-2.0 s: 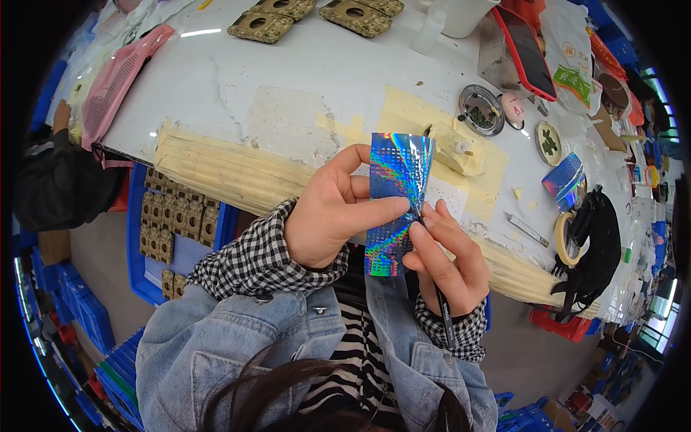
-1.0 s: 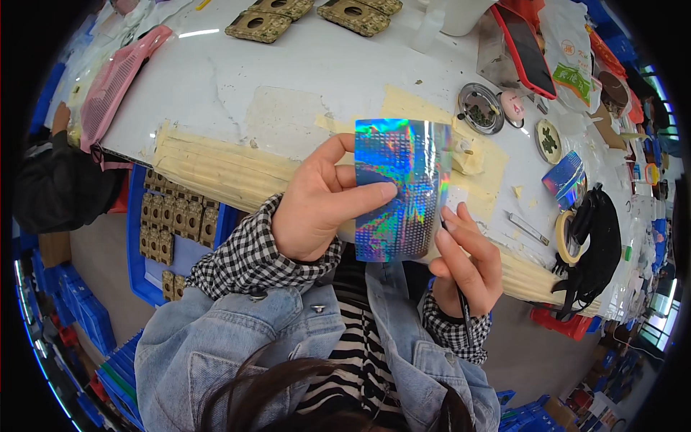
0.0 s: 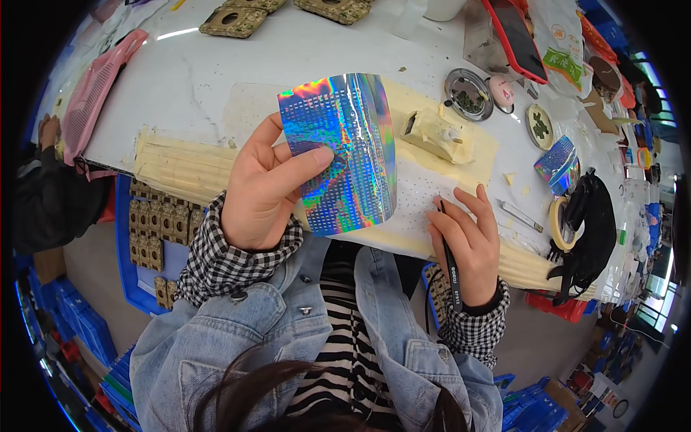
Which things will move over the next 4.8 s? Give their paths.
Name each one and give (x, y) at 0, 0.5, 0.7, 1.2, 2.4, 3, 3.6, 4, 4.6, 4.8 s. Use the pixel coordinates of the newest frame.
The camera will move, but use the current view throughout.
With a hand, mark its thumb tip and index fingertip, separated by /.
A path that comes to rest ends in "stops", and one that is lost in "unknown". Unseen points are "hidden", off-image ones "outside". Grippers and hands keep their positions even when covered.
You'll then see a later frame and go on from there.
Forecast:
blue holographic sticker sheet: (341, 153) (358, 168) (378, 182) (378, 195) (375, 196) (376, 197) (375, 197) (375, 176) (328, 145) (332, 147)
black tweezers: (450, 259) (478, 274) (450, 291) (441, 272) (421, 277) (416, 279) (418, 282) (441, 287) (416, 279) (411, 280)
left hand: (321, 149)/(315, 113) (344, 166)/(346, 124) (363, 187)/(371, 140) (379, 197)/(381, 156) (377, 190)/(372, 151) (376, 192)/(371, 153) (376, 192)/(371, 154) (351, 168)/(346, 132) (298, 136)/(294, 108) (303, 136)/(297, 108)
right hand: (434, 227)/(436, 213) (440, 244)/(458, 219) (395, 275)/(422, 228) (388, 251)/(411, 210) (377, 250)/(400, 213) (374, 256)/(385, 223) (373, 261)/(384, 225) (395, 272)/(409, 235) (386, 256)/(394, 232) (388, 253)/(393, 230)

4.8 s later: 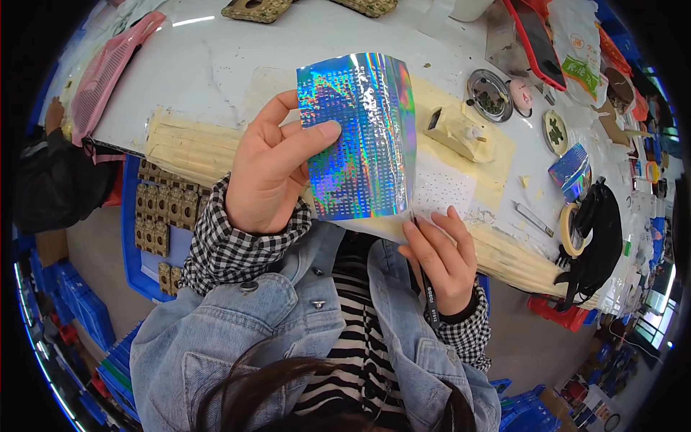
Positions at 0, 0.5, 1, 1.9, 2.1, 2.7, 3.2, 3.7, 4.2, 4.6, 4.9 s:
blue holographic sticker sheet: (357, 136) (361, 141) (401, 180) (394, 184) (394, 184) (394, 183) (396, 182) (397, 184) (399, 183) stops
black tweezers: (425, 275) (448, 274) (447, 271) (441, 266) (441, 265) (443, 264) (441, 264) (436, 269) (435, 272) (437, 273) (446, 276)
left hand: (330, 122)/(322, 95) (330, 132)/(336, 102) (385, 182)/(395, 141) (394, 182)/(387, 142) (393, 182)/(385, 141) (393, 183)/(383, 141) (394, 177)/(388, 139) (393, 173)/(391, 142) (390, 176)/(393, 140) stops
right hand: (403, 247)/(411, 224) (419, 255)/(428, 236) (405, 233)/(429, 215) (409, 227)/(427, 206) (410, 225)/(428, 204) (411, 223)/(428, 202) (411, 223)/(428, 202) (399, 230)/(418, 205) (394, 238)/(407, 211) (393, 240)/(409, 212) (399, 247)/(415, 218)

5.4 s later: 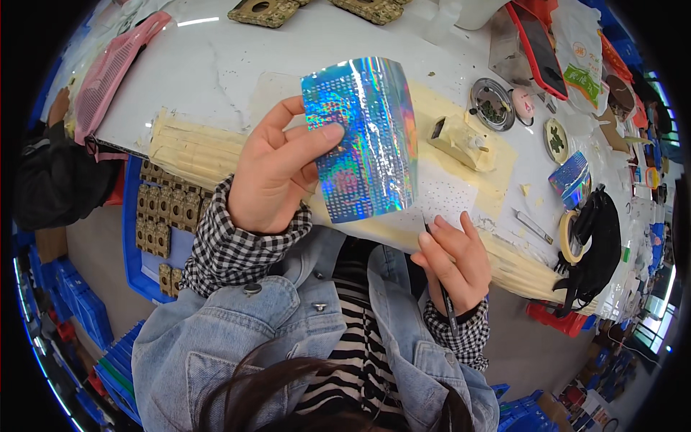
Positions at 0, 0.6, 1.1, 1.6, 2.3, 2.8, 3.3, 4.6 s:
blue holographic sticker sheet: (361, 139) (361, 142) (366, 146) (402, 188) (397, 192) stops
black tweezers: (444, 283) (426, 273) (456, 270) (454, 272) (452, 269) (450, 269) (450, 268) (432, 277)
left hand: (334, 128)/(329, 103) (333, 128)/(328, 102) (341, 136)/(337, 107) (386, 187)/(395, 144) (397, 190)/(394, 154) (397, 190)/(389, 150) (395, 188)/(388, 149) (393, 185)/(388, 147)
right hand: (410, 255)/(420, 235) (404, 238)/(409, 220) (429, 241)/(435, 226) (400, 250)/(429, 211) (404, 247)/(429, 207) (403, 248)/(430, 209) (401, 243)/(428, 204) (391, 250)/(404, 215)

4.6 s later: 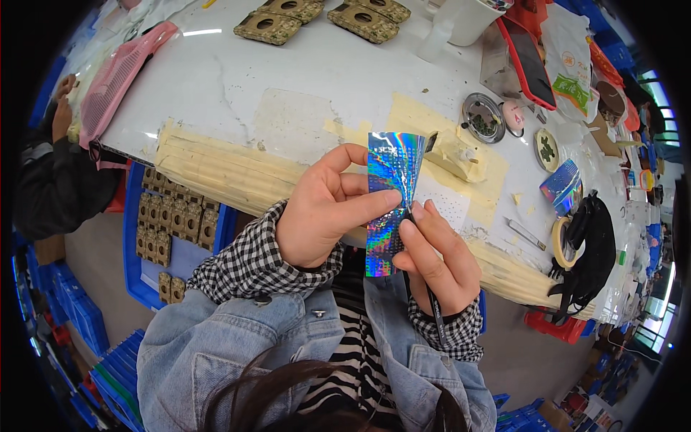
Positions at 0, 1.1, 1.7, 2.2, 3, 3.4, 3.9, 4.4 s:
blue holographic sticker sheet: (392, 201) (351, 147) (342, 145) (350, 139) (367, 112) stops
black tweezers: (428, 282) (422, 273) (417, 271) (497, 262) (549, 58) (560, 60) (554, 59) (562, 63)
left hand: (390, 196)/(386, 161) (322, 139)/(316, 112) (315, 137)/(310, 111) (323, 128)/(319, 103) (339, 103)/(338, 83) stops
right hand: (388, 257)/(400, 223) (394, 248)/(403, 224) (399, 244)/(404, 233) (469, 255)/(473, 225) (532, 35)/(529, 42) (542, 36)/(537, 41) (538, 36)/(532, 41) (542, 40)/(554, 59)

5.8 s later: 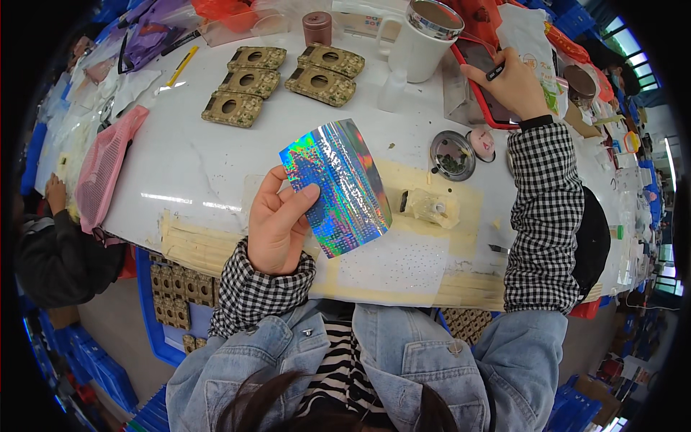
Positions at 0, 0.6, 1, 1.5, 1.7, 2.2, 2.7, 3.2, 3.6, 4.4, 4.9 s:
blue holographic sticker sheet: hidden (337, 188) (341, 191) (349, 194) (342, 203) (378, 237) (384, 246) stops
black tweezers: (497, 71) (553, 73) (613, 185) (565, 278) (510, 278) (423, 301) (440, 301) (441, 299) (440, 300) (435, 308) (424, 311)
right hand: (466, 70)/(501, 64) (525, 61)/(532, 74) (609, 151)/(594, 148) (578, 334)/(548, 271) (513, 358)/(489, 282) (386, 324)/(407, 258) (400, 286)/(413, 257) (399, 284)/(412, 255) (399, 287)/(412, 257) (396, 286)/(409, 261) (392, 286)/(397, 267)

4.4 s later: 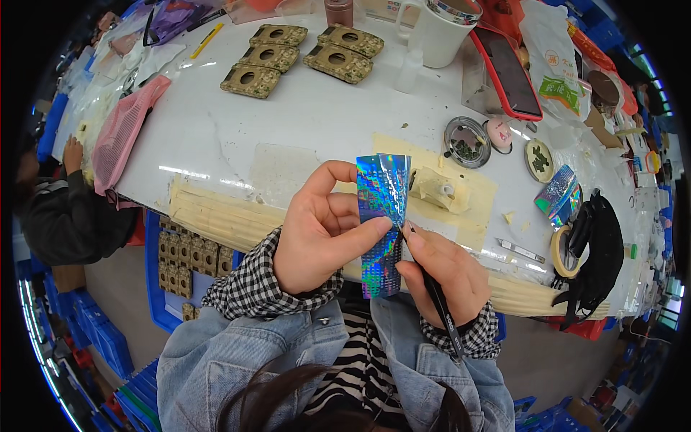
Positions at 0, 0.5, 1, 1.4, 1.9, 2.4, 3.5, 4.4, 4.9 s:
blue holographic sticker sheet: (382, 224) (382, 221) (382, 221) (381, 222) (383, 221) (326, 168) (323, 175) (376, 220) (375, 220)
left hand: (381, 223)/(368, 177) (380, 217)/(369, 176) (379, 217)/(368, 175) (378, 219)/(368, 175) (377, 218)/(365, 175) (301, 169)/(289, 136) (299, 171)/(291, 141) (372, 221)/(363, 187) (372, 222)/(362, 185)
right hand: (396, 264)/(410, 236) (393, 265)/(398, 241) (390, 267)/(393, 244) (388, 269)/(392, 245) (392, 271)/(397, 247) (405, 283)/(409, 261) (407, 274)/(413, 261) (389, 263)/(402, 237) (388, 263)/(400, 237)

